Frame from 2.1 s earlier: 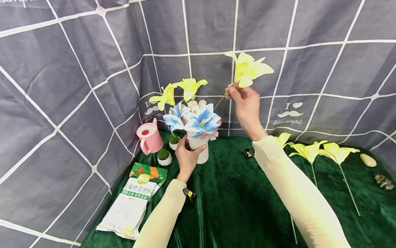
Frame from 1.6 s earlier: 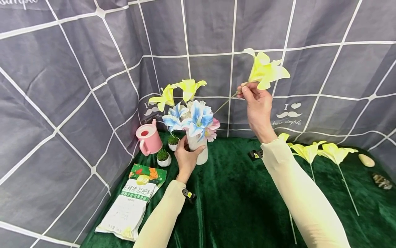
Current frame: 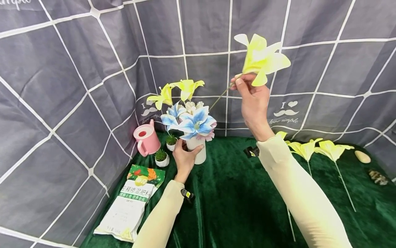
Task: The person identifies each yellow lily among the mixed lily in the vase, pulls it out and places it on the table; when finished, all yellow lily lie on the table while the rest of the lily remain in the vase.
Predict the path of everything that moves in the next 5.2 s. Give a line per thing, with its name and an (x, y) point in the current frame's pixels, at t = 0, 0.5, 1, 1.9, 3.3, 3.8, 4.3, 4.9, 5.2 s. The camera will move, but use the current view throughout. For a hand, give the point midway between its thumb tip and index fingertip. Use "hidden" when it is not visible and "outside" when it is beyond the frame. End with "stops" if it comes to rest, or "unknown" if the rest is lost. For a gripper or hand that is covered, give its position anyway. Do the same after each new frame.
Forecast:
yellow artificial lily: (261, 60) (316, 59) (336, 71) (253, 127) (250, 137) (248, 140) (241, 143) stops
right hand: (239, 79) (281, 79) (303, 98) (255, 144) (254, 153) (252, 155) (256, 148) (244, 119) (221, 105)

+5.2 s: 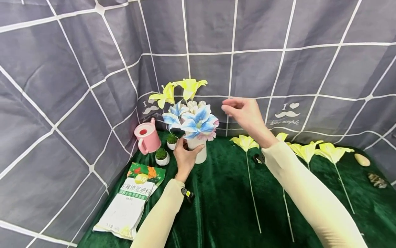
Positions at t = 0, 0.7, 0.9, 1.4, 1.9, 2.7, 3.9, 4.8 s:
yellow artificial lily: (190, 87) (190, 87) (190, 87) (193, 85) (202, 82) (213, 71) (246, 58) (291, 56)
right hand: (224, 105) (195, 99) (193, 101) (195, 101) (199, 97) (209, 89) (234, 77) (269, 75)

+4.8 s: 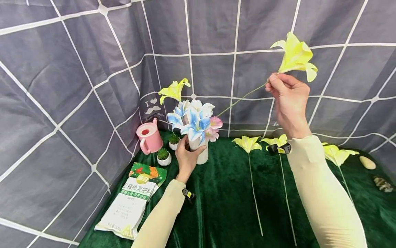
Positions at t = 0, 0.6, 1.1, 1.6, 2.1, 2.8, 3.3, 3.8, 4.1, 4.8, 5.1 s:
yellow artificial lily: (295, 56) (334, 53) (278, 87) (236, 122) (228, 134) (225, 140) stops
right hand: (273, 75) (307, 78) (271, 108) (236, 138) (228, 148) (227, 153) (234, 149) (240, 128) (228, 114) (189, 99) (182, 99)

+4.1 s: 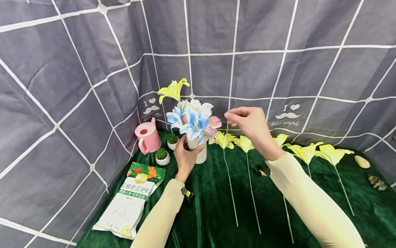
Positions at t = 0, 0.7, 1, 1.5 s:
right hand: (227, 114) (188, 99) (181, 99) (181, 106)

